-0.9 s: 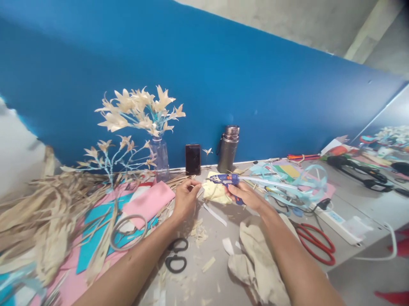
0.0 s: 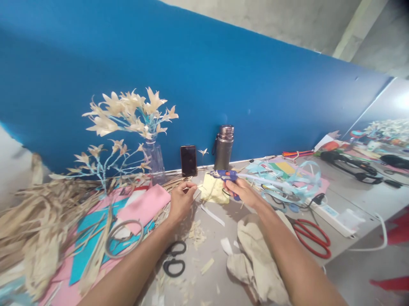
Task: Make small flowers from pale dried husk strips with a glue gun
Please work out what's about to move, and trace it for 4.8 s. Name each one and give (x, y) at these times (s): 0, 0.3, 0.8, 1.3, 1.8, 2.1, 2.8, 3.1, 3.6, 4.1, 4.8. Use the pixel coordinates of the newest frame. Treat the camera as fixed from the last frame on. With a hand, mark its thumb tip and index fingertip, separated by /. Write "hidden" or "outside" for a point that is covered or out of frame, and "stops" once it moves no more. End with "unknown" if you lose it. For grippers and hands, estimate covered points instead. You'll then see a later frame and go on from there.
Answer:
blue hot glue gun: (229, 177) (228, 199) (222, 213) stops
small pale husk flower: (196, 188) (200, 187) (211, 193) (213, 194) (214, 196) (211, 194) (210, 197) (209, 194) (209, 196) (213, 195) (210, 199)
left hand: (197, 187)/(197, 190) (202, 185)/(201, 186) (212, 191)/(209, 194) (214, 193)/(211, 195) (216, 196)/(212, 197) (209, 194)/(205, 194) (213, 201)/(211, 199) (209, 196)/(207, 195) (210, 195)/(205, 193) (202, 186)/(203, 191) (211, 192)/(210, 204)
right hand: (226, 182)/(225, 190) (231, 212)/(231, 203) (224, 192)/(219, 191) (219, 197)/(218, 199) (219, 198)/(219, 201) (220, 192)/(218, 191) (214, 193)/(216, 198) (218, 188)/(217, 192) (213, 194)/(213, 197) (215, 194)/(216, 200) (214, 197)/(215, 201)

